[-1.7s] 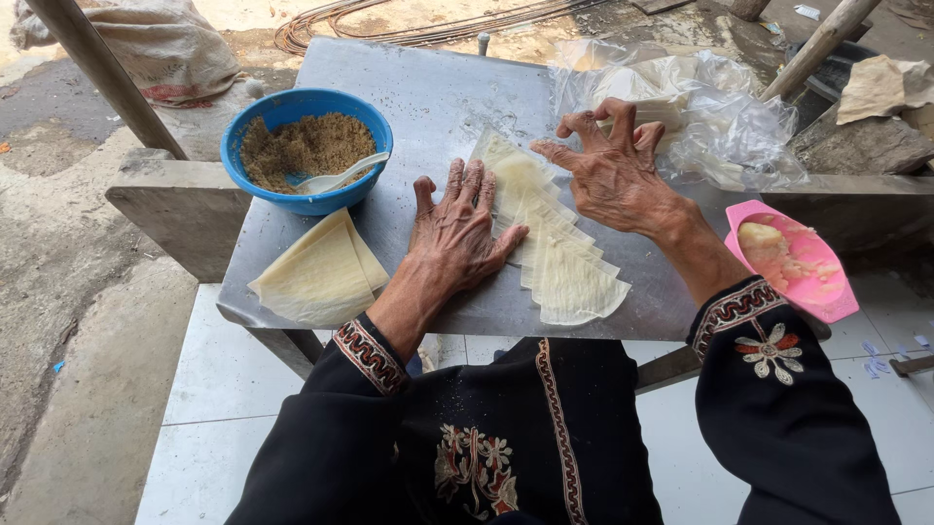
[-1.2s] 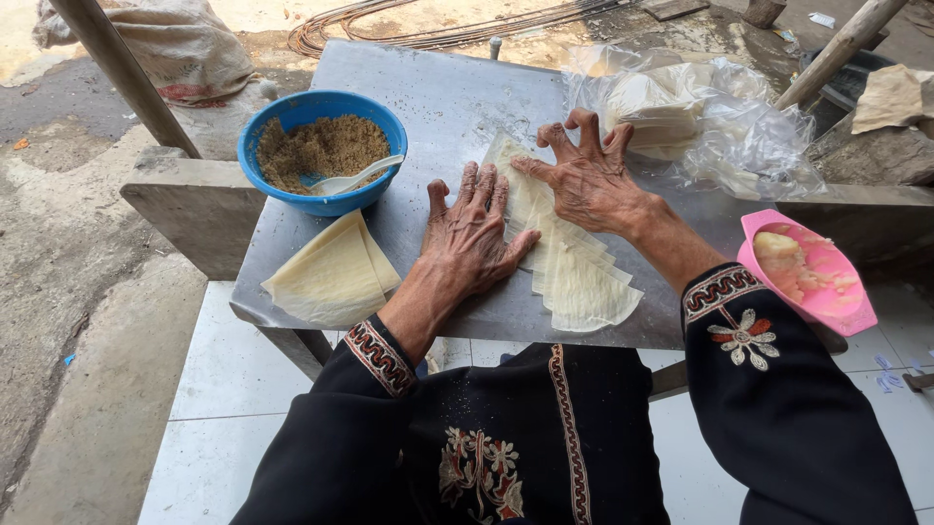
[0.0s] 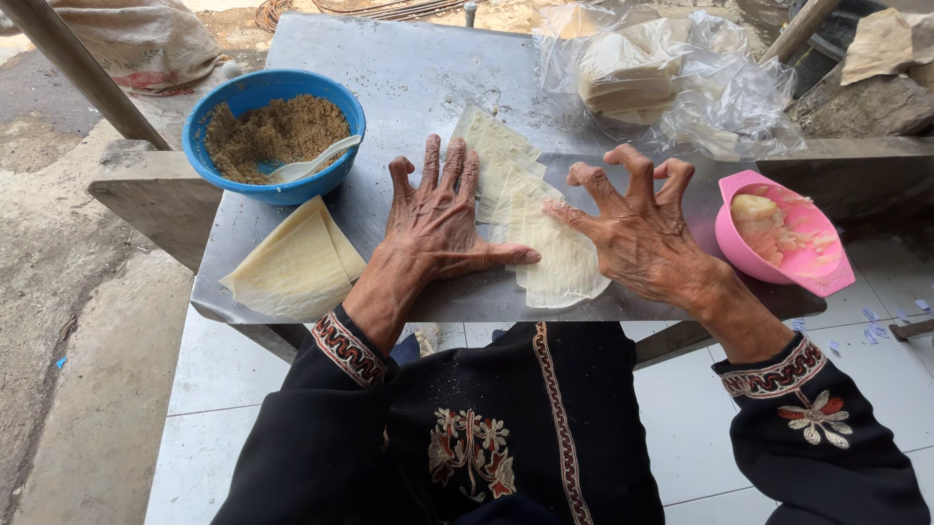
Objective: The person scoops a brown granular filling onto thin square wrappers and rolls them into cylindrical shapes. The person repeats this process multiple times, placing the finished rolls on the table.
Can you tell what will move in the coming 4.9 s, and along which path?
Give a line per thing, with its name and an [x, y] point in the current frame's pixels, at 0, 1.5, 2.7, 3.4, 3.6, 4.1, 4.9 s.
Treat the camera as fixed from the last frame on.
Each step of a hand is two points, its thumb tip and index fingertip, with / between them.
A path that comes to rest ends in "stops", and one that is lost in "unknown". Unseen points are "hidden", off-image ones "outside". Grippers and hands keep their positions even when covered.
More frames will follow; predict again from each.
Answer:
white plastic spoon: [309, 163] [309, 163] [309, 163] [309, 163] [309, 163] [309, 163] [286, 163]
left hand: [533, 269]/[467, 157] [530, 270]/[467, 157] [527, 275]/[468, 158] [521, 269]/[468, 158] [518, 265]/[466, 157] [556, 256]/[505, 137] [254, 216]/[175, 180]
right hand: [607, 226]/[555, 210] [573, 218]/[521, 213] [656, 354]/[616, 319] [781, 290]/[801, 277] [765, 301]/[799, 287] [686, 329]/[706, 291] [321, 145]/[335, 145]

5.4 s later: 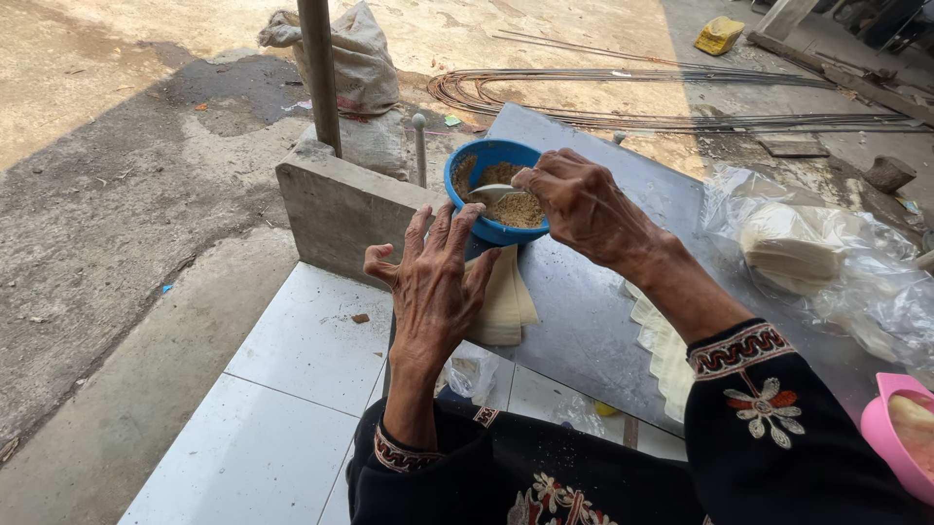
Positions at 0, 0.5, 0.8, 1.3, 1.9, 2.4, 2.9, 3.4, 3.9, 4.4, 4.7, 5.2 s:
white plastic spoon: [493, 191] [529, 201] [531, 203] [579, 208] [775, 377] [765, 402] [771, 407] [663, 231] [564, 221] stops
left hand: [497, 256]/[474, 209] [516, 324]/[463, 232] [510, 301]/[481, 253] [513, 322]/[499, 286] [683, 435]/[694, 396] [687, 426]/[705, 405] [690, 426]/[682, 394] [675, 439]/[671, 410] [694, 426]/[678, 409] [710, 417]/[709, 410] [708, 438]/[711, 414] [691, 417]/[715, 410]
right hand: [537, 190]/[519, 181] [562, 189]/[552, 188] [580, 189]/[565, 192] [632, 198]/[615, 199] [861, 396]/[837, 385] [847, 427]/[828, 416] [849, 444]/[849, 432] [738, 266]/[742, 251] [791, 355]/[783, 342] [760, 416]/[772, 411] [740, 435]/[737, 415] [721, 447]/[732, 409]

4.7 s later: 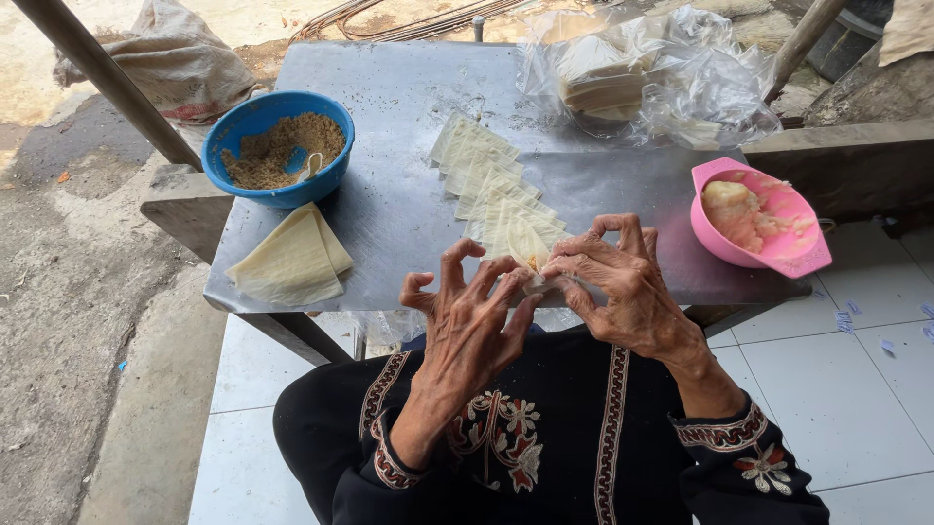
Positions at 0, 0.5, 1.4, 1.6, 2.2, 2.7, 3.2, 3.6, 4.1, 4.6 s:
thin pastry wrapper: [534, 265] [531, 265] [527, 260] [527, 257] [528, 256] [529, 254] [526, 245] [523, 241] [515, 240] [513, 238]
left hand: [529, 306]/[523, 284] [515, 293]/[528, 279] [511, 268]/[522, 261] [503, 271]/[518, 255] [509, 275]/[516, 257] [513, 272]/[516, 258] [505, 269]/[512, 253] [504, 263]/[512, 244] [496, 270]/[504, 253] [498, 272]/[510, 238]
right hand: [562, 290]/[551, 274] [546, 309]/[540, 271] [538, 265]/[537, 260] [535, 263]/[533, 253] [526, 262]/[527, 251] [536, 256]/[532, 250] [532, 264]/[524, 248] [534, 255]/[524, 241] [528, 252]/[516, 242] [519, 256]/[510, 235]

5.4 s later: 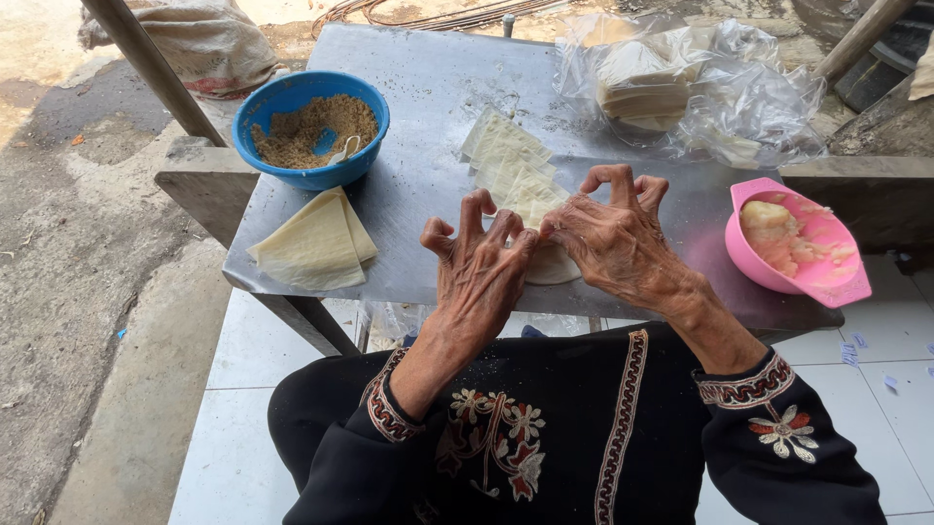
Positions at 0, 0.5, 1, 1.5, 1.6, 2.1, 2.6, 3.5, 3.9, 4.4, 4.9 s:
white plastic spoon: [347, 149] [347, 149] [347, 149] [347, 149] [347, 149] [347, 149] [346, 139] [614, 210] [617, 228] [521, 117] [361, 143]
thin pastry wrapper: [537, 232] [537, 215] [537, 177] [544, 167] [521, 160] [417, 225] stops
left hand: [511, 264]/[540, 233] [528, 260]/[521, 201] [530, 259]/[523, 184] [533, 260]/[520, 207] [534, 261]/[520, 224] [541, 260]/[520, 220] [531, 264]/[515, 226] [533, 288]/[535, 258] [534, 272]/[537, 262] [520, 276]/[529, 259] [532, 264]/[541, 254]
right hand: [550, 240]/[546, 228] [567, 258]/[541, 220] [540, 241]/[532, 166] [548, 181]/[547, 164] [524, 174]/[514, 157] [369, 189]/[347, 130] [383, 95]/[377, 104] [677, 190]/[667, 189] [683, 216]/[675, 211] [601, 108]/[590, 99] [492, 164]/[473, 129]

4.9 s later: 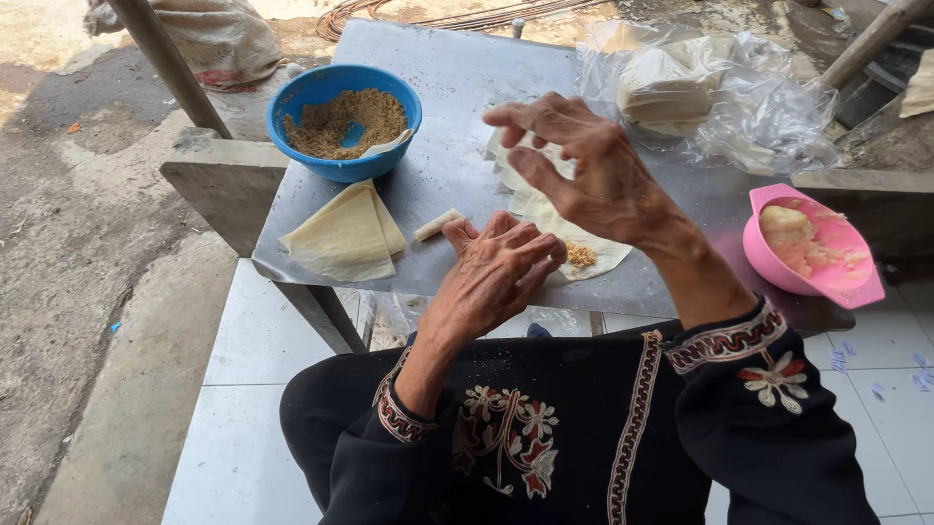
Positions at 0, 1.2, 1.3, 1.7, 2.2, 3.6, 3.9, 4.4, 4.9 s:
thin pastry wrapper: [584, 248] [570, 238] [569, 240] [567, 237] [566, 229] [567, 220] [565, 216] [564, 214] [558, 212]
left hand: [549, 266]/[557, 256] [567, 268]/[573, 253] [567, 261]/[569, 251] [574, 256]/[567, 246] [558, 246]/[564, 233] [549, 244]/[563, 223] [552, 246]/[568, 221] [547, 241]/[560, 217] [543, 238]/[549, 221]
right hand: [518, 166]/[501, 131] [590, 297]/[587, 256] [591, 287]/[585, 254] [595, 244]/[580, 233] [577, 244]/[578, 227] [579, 233]/[577, 222] [577, 236]/[578, 223] [572, 234]/[574, 220] [564, 230]/[566, 210]

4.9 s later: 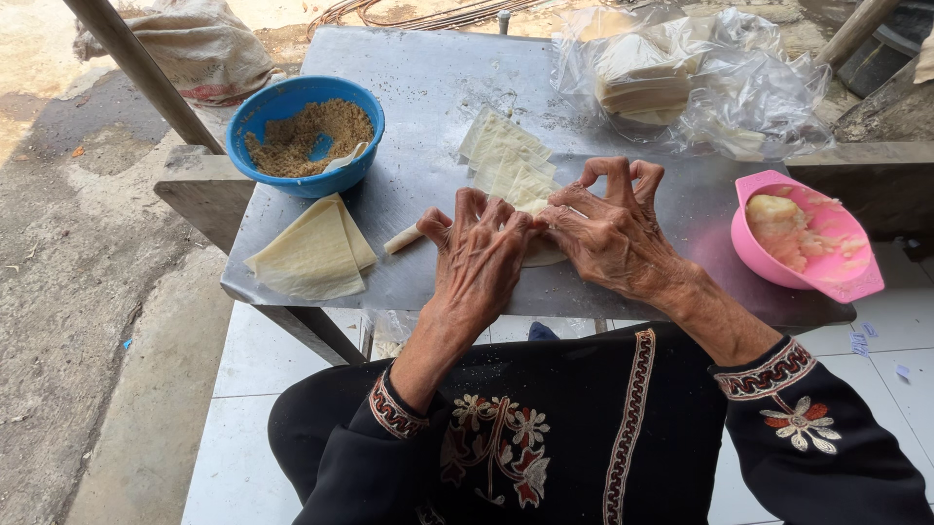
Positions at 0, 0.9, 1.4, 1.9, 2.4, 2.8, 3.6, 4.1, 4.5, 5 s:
white plastic spoon: [347, 157] [347, 157] [347, 157] [347, 157] [347, 157] [347, 157] [316, 166] [327, 159] [354, 123] [383, 109]
thin pastry wrapper: [537, 214] [529, 211] [522, 185] [532, 182] [509, 158] [373, 229] stops
left hand: [521, 243]/[527, 226] [486, 261]/[510, 197] [482, 268]/[504, 164] [493, 259]/[524, 184] [524, 264]/[519, 251] [520, 257]/[520, 243] [506, 261]/[520, 236] [510, 265]/[522, 221] [509, 257]/[510, 223] [508, 254]/[509, 228]
right hand: [540, 234]/[540, 214] [553, 225]/[533, 208] [544, 230]/[520, 181] [535, 200]/[537, 188] [503, 170]/[503, 154] [385, 243]/[371, 228] [314, 141]/[316, 144] [329, 131]/[330, 136] [368, 93]/[368, 109] [401, 77]/[401, 89]

